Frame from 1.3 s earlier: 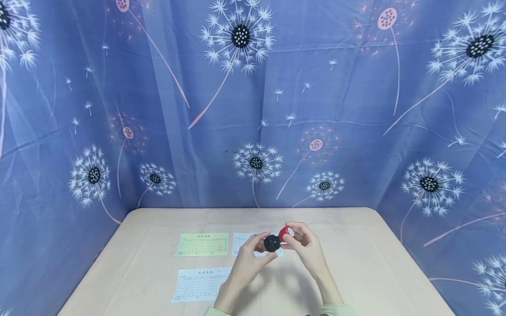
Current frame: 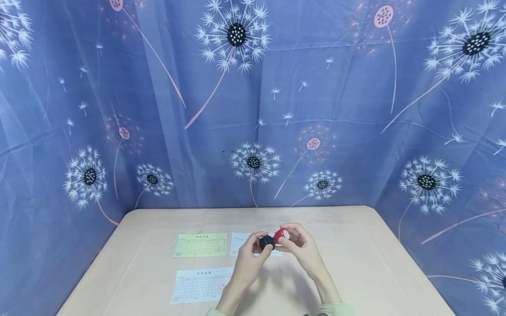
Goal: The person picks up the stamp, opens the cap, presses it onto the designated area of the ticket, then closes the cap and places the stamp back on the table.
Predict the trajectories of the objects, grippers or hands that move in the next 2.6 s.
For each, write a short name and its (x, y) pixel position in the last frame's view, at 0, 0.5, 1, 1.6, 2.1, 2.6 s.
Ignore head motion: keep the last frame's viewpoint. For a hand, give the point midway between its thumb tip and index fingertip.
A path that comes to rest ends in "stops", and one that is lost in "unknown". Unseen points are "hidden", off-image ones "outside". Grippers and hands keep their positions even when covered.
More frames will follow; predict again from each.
red stamp with black base: (277, 238) (279, 237) (280, 237) (280, 238) (286, 238) (289, 241)
black stamp cap: (265, 243) (267, 243) (268, 244) (269, 245) (276, 245) (283, 249)

